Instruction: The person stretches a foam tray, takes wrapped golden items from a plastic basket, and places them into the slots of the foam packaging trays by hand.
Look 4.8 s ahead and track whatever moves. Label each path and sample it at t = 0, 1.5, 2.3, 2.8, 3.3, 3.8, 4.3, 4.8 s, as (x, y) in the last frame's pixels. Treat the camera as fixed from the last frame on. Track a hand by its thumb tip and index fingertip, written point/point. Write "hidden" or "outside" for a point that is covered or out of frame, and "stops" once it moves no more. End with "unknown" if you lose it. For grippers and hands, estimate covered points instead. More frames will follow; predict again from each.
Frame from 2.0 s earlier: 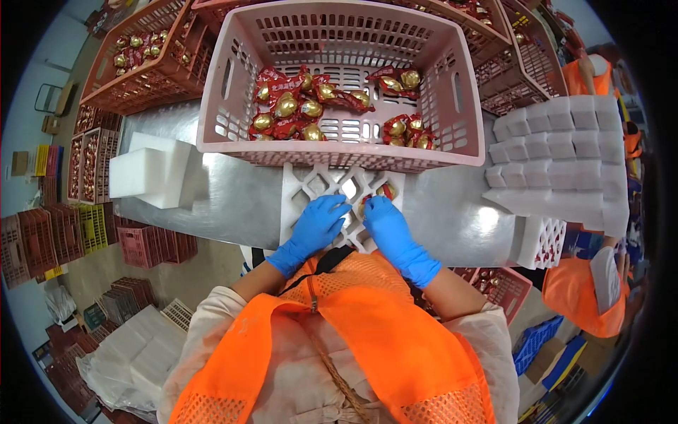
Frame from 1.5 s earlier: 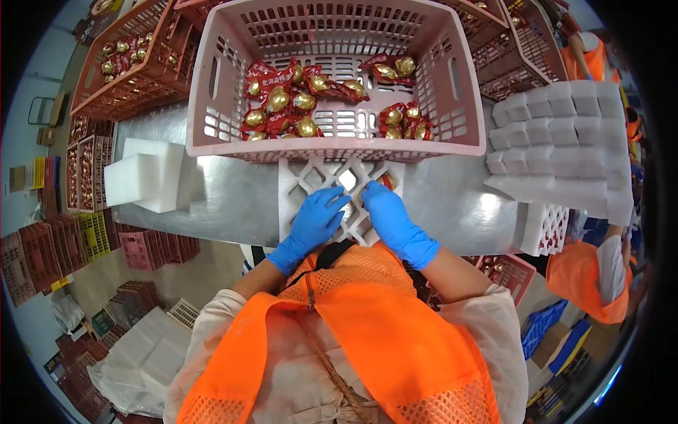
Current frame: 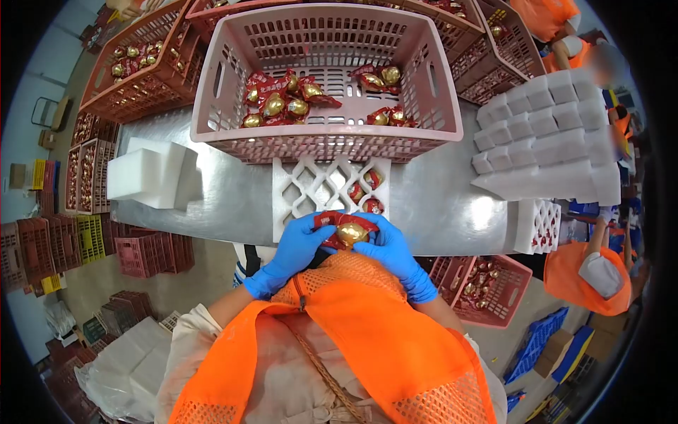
gold egg in red wrapper: (349, 230) (339, 176) stops
gold egg in red wrapper: hidden hidden (319, 82) (332, 183) (319, 226) (329, 183) (323, 180) hidden
left hand: (333, 228)/(340, 216) (295, 172)/(300, 157) (324, 76)/(320, 75) (288, 186)/(279, 169) (314, 227)/(318, 210) (311, 187)/(321, 177) (251, 97)/(264, 85) (273, 89)/(274, 75)
right hand: (356, 243)/(357, 213) (340, 184)/(344, 171) (360, 193)/(351, 178) (331, 200)/(344, 166) (319, 228)/(329, 193) (318, 193)/(339, 188) (330, 206)/(320, 181) (327, 193)/(323, 183)

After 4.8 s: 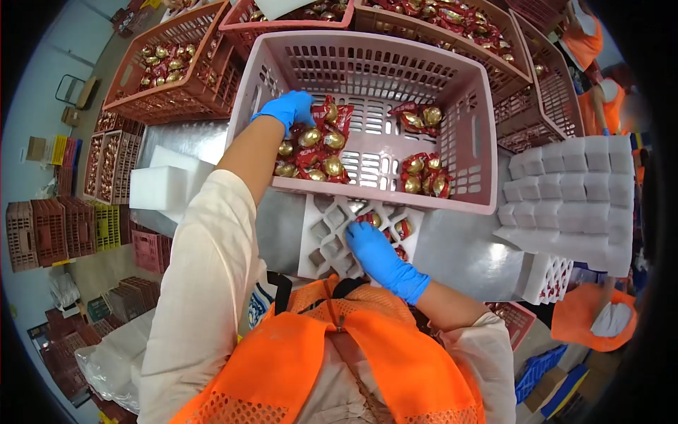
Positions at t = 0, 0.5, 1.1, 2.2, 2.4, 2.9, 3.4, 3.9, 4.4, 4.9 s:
white foam lattice tray: (358, 240) (358, 240) (358, 240) (358, 240) (354, 244) (352, 242) (348, 244) (356, 241) (359, 255) (359, 255)
gold egg in red wrapper: (316, 112) (319, 117) (336, 261) (335, 231) (339, 228) (330, 217) (333, 216) stops
gold egg in red wrapper: hidden hidden hidden hidden hidden hidden hidden (329, 110) (352, 103) (333, 283)
left hand: (310, 120)/(312, 103) (313, 106)/(305, 100) (319, 271)/(314, 241) (312, 252)/(317, 250) (304, 235)/(307, 219) (308, 240)/(309, 221) (307, 242)/(306, 221) (309, 243)/(305, 223) (289, 272)/(279, 250) (332, 302)/(320, 248)
right hand: (356, 241)/(353, 230) (352, 238)/(351, 232) (344, 271)/(346, 239) (352, 239)/(334, 218) (350, 226)/(337, 214) (339, 223)/(337, 217) (319, 217)/(315, 212) (344, 131)/(337, 126) (348, 110)/(340, 91) (336, 309)/(345, 278)

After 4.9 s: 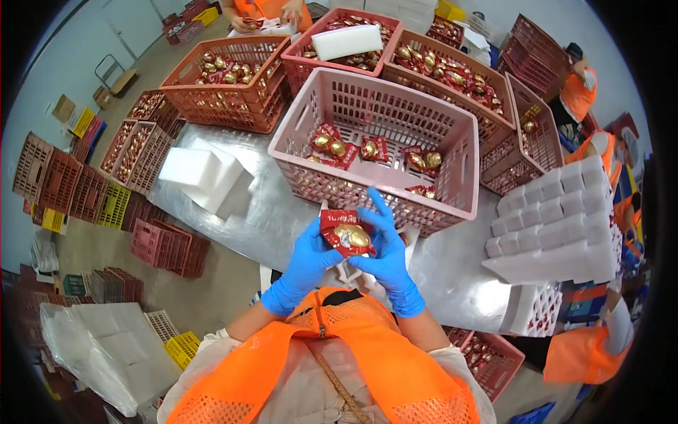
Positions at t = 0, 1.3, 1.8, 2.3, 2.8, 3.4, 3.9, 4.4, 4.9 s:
white foam lattice tray: (366, 260) (357, 248) (357, 247) (360, 245) stops
gold egg in red wrapper: (350, 234) (324, 232) stops
gold egg in red wrapper: (371, 149) (371, 149) (362, 154) (378, 136) (346, 249) (324, 263) (329, 272) (354, 269) (360, 261)
left hand: (346, 251)/(341, 213) (317, 253)/(310, 237) (317, 253)/(309, 235) (310, 243)/(297, 219) (334, 250)/(336, 223) (314, 266)/(331, 240) (328, 282)/(329, 259) (327, 269)/(329, 256) (322, 260)/(327, 244)
right hand: (349, 256)/(362, 222) (331, 235)/(326, 229) (340, 151)/(348, 148) (364, 141)/(361, 121) (343, 264)/(361, 205) (348, 265)/(340, 260) (337, 263)/(336, 249) (354, 276)/(358, 252) (364, 260)/(360, 253)

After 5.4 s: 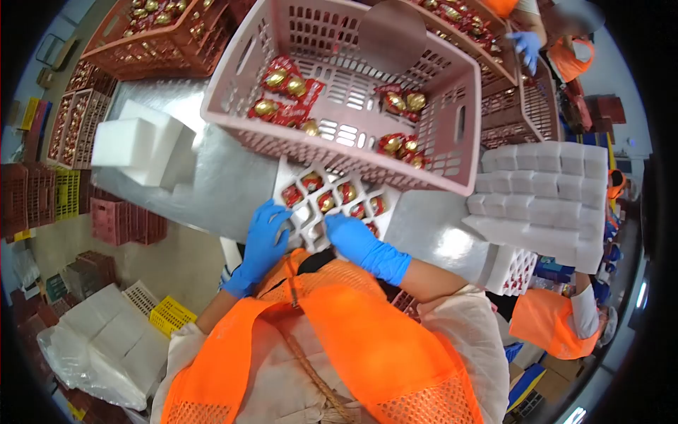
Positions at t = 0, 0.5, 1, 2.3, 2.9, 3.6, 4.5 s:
gold egg in red wrapper: (394, 102) (389, 101) (335, 187) (290, 235) (294, 236) (306, 252) (386, 243)
left hand: (286, 231)/(291, 213) (285, 230)/(287, 215) (307, 223)/(315, 197) (298, 243)/(300, 227) (308, 248)/(300, 224) (300, 233)/(304, 226) (299, 241)/(303, 215)
right hand: (336, 236)/(334, 230) (385, 110)/(387, 99) (343, 210)/(331, 168) (324, 218)/(309, 216) (308, 230)/(309, 223) (298, 271)/(295, 240) (384, 251)/(396, 232)

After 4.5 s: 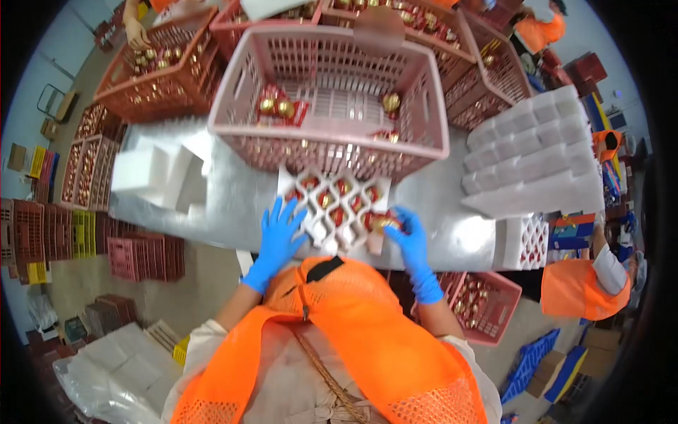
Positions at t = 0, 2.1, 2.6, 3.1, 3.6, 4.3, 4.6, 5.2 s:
gold egg in red wrapper: (391, 103) (391, 103) (389, 102) (380, 125) (358, 180) (314, 209) (339, 195) (314, 248)
left hand: (305, 238)/(305, 212) (307, 236)/(306, 218) (305, 237)/(306, 218) (304, 232)/(304, 213) (345, 203)/(336, 159) (293, 219)/(288, 197) (295, 200)/(296, 187) (312, 255)/(309, 237)
right hand: (383, 230)/(392, 213) (527, 24)/(534, 22) (395, 94)/(396, 96) (380, 111)/(379, 104) (341, 204)/(379, 157) (304, 232)/(314, 184) (326, 210)/(352, 187) (309, 265)/(320, 231)

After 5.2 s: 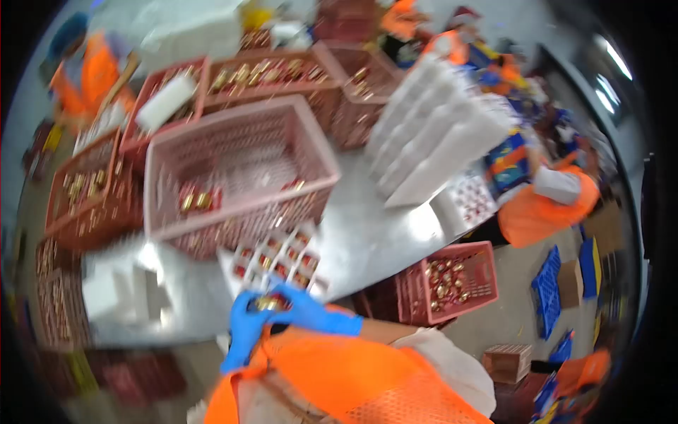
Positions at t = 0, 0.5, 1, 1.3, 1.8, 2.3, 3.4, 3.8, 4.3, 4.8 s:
gold egg in red wrapper: (269, 303) (296, 285) (269, 292) (270, 288) stops
gold egg in red wrapper: (203, 200) (203, 200) (203, 200) (203, 200) (203, 201) (216, 192) (261, 289) (277, 300) (263, 290) (256, 306)
left hand: (270, 309)/(261, 296) (273, 297)/(264, 278) (244, 301)/(230, 285) (244, 300)/(229, 283) (242, 299)/(230, 283) (201, 272)/(185, 249) (256, 291)/(254, 275) (289, 312)/(285, 293) (271, 308)/(261, 281) (258, 307)/(256, 295)
right hand: (270, 318)/(266, 287) (297, 299)/(298, 271) (270, 293)/(267, 278) (278, 296)/(270, 290) (192, 198)/(199, 193) (206, 197)/(187, 182) (281, 248)/(261, 247) (285, 269)/(276, 272) (269, 288)/(273, 280) (250, 329)/(251, 302)

